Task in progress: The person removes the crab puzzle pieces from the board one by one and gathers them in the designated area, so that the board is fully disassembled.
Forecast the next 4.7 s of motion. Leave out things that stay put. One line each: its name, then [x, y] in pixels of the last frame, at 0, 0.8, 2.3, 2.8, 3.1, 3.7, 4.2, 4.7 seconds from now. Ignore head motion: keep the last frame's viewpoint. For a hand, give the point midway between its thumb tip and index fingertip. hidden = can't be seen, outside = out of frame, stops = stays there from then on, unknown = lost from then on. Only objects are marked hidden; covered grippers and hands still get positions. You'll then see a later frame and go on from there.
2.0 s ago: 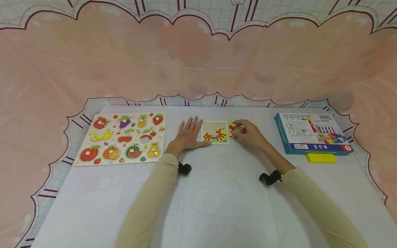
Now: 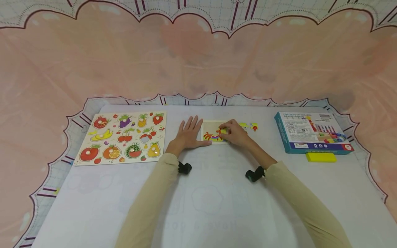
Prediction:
yellow and red crab puzzle piece with claw arm: [222, 131] [223, 130] [254, 130] [255, 133] stops
right hand: [214, 132] [215, 131] [245, 130] [247, 134] [247, 134] [248, 135] [246, 129] [215, 133]

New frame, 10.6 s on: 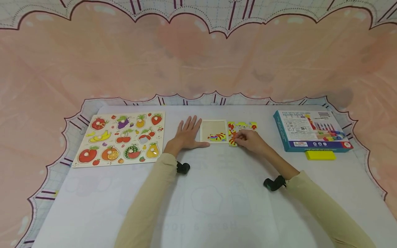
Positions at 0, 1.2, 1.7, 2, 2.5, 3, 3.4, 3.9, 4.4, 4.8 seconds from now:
crab puzzle piece with rainbow belly: [213, 138] [213, 138] [212, 137] [213, 137] [213, 136] [213, 136] [213, 136] [227, 130] [243, 136] [244, 142]
right hand: [231, 140] [212, 135] [209, 136] [209, 138] [209, 137] [209, 137] [209, 133] [223, 128] [239, 134] [240, 139]

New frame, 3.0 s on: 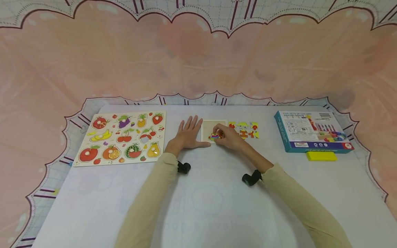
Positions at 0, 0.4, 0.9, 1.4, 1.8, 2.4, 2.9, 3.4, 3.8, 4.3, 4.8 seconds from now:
crab puzzle piece with rainbow belly: [214, 136] [214, 136] [227, 130] [244, 136] [245, 142] [244, 143] hidden hidden hidden hidden [245, 143]
yellow corner puzzle piece with red crab legs: [222, 137] [222, 137] [222, 137] [222, 137] [222, 137] [222, 137] [222, 137] [222, 136] [222, 136] [222, 135] [254, 139]
right hand: [210, 137] [210, 133] [224, 128] [239, 134] [241, 139] [240, 142] [228, 135] [215, 135] [216, 137] [218, 133] [250, 137]

